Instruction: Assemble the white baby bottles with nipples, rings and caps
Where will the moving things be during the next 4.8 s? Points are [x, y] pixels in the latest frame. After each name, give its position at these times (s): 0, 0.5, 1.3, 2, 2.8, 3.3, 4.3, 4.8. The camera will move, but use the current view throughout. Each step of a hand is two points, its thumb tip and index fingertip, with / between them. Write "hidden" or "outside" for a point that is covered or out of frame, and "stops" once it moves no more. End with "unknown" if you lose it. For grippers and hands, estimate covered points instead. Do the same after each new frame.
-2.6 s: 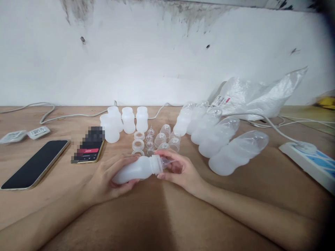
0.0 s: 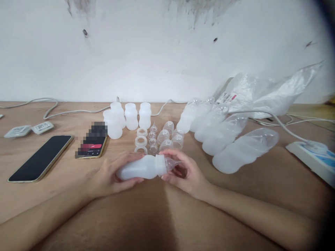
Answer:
white baby bottle: [137, 168] [138, 166] [144, 169] [134, 158] [131, 153] [131, 155] [132, 161] [134, 163]
screw ring with clear nipple: [163, 165] [163, 162] [167, 166] [156, 149] [151, 143] [153, 146] [155, 155] [157, 159]
clear dome cap: hidden hidden hidden [166, 152] [170, 154] [177, 143] [168, 154] [167, 157]
left hand: [139, 178]/[144, 157] [140, 176]/[146, 156] [144, 179]/[153, 162] [136, 165]/[138, 148] [135, 158]/[132, 144] [136, 161]/[135, 146] [137, 167]/[140, 150] [137, 171]/[142, 152]
right hand: [160, 176]/[160, 157] [160, 171]/[161, 159] [161, 169]/[168, 166] [168, 159]/[169, 139] [171, 155]/[169, 147] [185, 147]/[178, 138] [170, 163]/[168, 146] [169, 166]/[164, 147]

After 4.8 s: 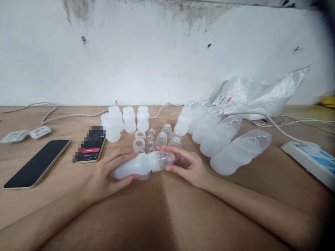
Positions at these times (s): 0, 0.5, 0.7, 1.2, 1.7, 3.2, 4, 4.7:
white baby bottle: [131, 167] [131, 169] [131, 169] [132, 171] [133, 171] [190, 133] stops
screw ring with clear nipple: [154, 162] [154, 164] [155, 164] [155, 167] [156, 166] [197, 120] stops
clear dome cap: [164, 160] [165, 162] [165, 163] [166, 165] [167, 164] [201, 113] stops
left hand: [135, 174]/[139, 155] [135, 176]/[139, 158] [135, 177]/[139, 159] [135, 179]/[140, 159] [137, 179]/[140, 160] [136, 174]/[137, 156] [137, 175]/[141, 159] [127, 207]/[134, 165]
right hand: [166, 169]/[161, 150] [164, 171]/[158, 153] [165, 173]/[158, 154] [164, 175]/[158, 155] [162, 176]/[158, 155] [194, 118]/[197, 115] [196, 116]/[201, 112] [168, 198]/[155, 175]

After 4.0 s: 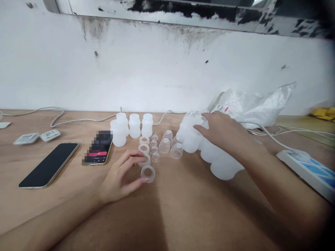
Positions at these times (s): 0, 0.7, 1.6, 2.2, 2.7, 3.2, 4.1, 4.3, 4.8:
translucent screw ring: [148, 174] [148, 174] [148, 174] [148, 174] [148, 174] [148, 173] [147, 169] [147, 168] [145, 159]
clear silicone nipple: [155, 156] [155, 156] [155, 156] [155, 156] [155, 156] [155, 156] [157, 165] [157, 168] [159, 166]
left hand: [144, 177]/[148, 162] [135, 208]/[142, 167] unknown
right hand: [197, 125]/[201, 121] [173, 199]/[160, 178] [172, 198]/[159, 179] [172, 198]/[159, 179] [172, 180]/[164, 167] [159, 161]/[155, 147] [161, 162]/[157, 162] [159, 166]/[156, 162] [161, 170]/[155, 163]

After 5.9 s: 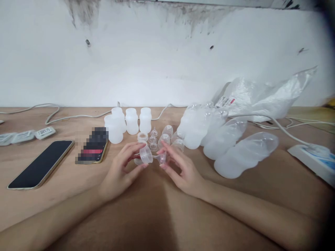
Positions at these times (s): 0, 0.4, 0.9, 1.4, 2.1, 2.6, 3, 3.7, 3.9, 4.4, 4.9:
translucent screw ring: [146, 155] [147, 157] [151, 160] [151, 161] [152, 164] [150, 168] [151, 170] [148, 171] [147, 169] [146, 169] [151, 166]
clear silicone nipple: [161, 158] [159, 160] [153, 161] [152, 161] [154, 164] [154, 166] [156, 169] [155, 171] [154, 169] [153, 167] [153, 160]
left hand: [145, 164]/[148, 145] [147, 166]/[148, 149] [148, 168]/[150, 152] [149, 171]/[150, 155] [148, 169]/[152, 158] [145, 164]/[148, 161] [150, 177]/[156, 158] [150, 182]/[153, 162] [149, 180]/[152, 161] [149, 180]/[150, 160] [149, 174]/[153, 159]
right hand: [163, 166]/[159, 144] [161, 168]/[157, 155] [158, 168]/[153, 156] [161, 162]/[155, 150] [157, 165]/[151, 153] [157, 165]/[150, 163] [157, 167]/[158, 176] [161, 173]/[163, 183] [160, 171]/[163, 182] [160, 167]/[158, 168] [158, 172]/[158, 165]

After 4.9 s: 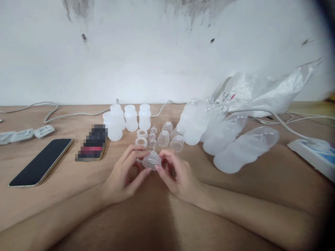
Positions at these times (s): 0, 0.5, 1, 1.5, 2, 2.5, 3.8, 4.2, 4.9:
translucent screw ring: [151, 162] [150, 163] [152, 166] [149, 162] [151, 156] [153, 155] [163, 156] stops
clear silicone nipple: [153, 156] [151, 157] [152, 160] [151, 154] [157, 152] [161, 154] [171, 156] stops
white baby bottle: [113, 127] [113, 127] [113, 127] [113, 127] [113, 127] [110, 126] [140, 160] stops
left hand: [149, 170]/[152, 155] [144, 161]/[149, 158] [147, 165]/[149, 163] [144, 162]/[145, 161] [115, 126]/[101, 112] [117, 129]/[105, 119] [140, 168]/[146, 148] stops
right hand: [157, 168]/[157, 161] [154, 168]/[155, 162] [154, 164]/[156, 164] [150, 165]/[154, 155] [153, 168]/[151, 144] [153, 165]/[152, 146] [162, 168]/[162, 147] [160, 169]/[159, 148] [159, 168]/[159, 149]

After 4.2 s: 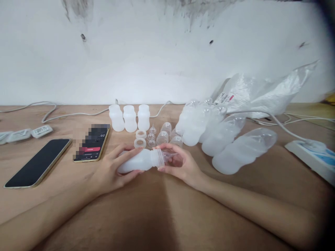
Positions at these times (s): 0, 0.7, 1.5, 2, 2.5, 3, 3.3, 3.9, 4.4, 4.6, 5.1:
clear silicone nipple: [167, 158] [168, 158] [167, 162] [169, 163] [166, 153] [168, 160] [164, 151] [168, 160] [169, 163] [166, 157] [167, 157]
left hand: [138, 169]/[145, 148] [139, 168]/[144, 149] [138, 169]/[142, 155] [138, 168]/[143, 157] [140, 165]/[138, 149] [138, 168]/[140, 153] [139, 165]/[136, 148] [141, 172]/[141, 153] [142, 173]/[144, 156] [140, 170]/[140, 152] [141, 171]/[140, 152]
right hand: [158, 170]/[157, 149] [157, 169]/[158, 150] [156, 165]/[162, 162] [168, 147]/[164, 178] [157, 168]/[156, 138] [156, 167]/[157, 165] [153, 173]/[157, 172] [154, 168]/[157, 154] [158, 160]/[159, 155] [159, 162]/[156, 150] [163, 158]/[162, 168]

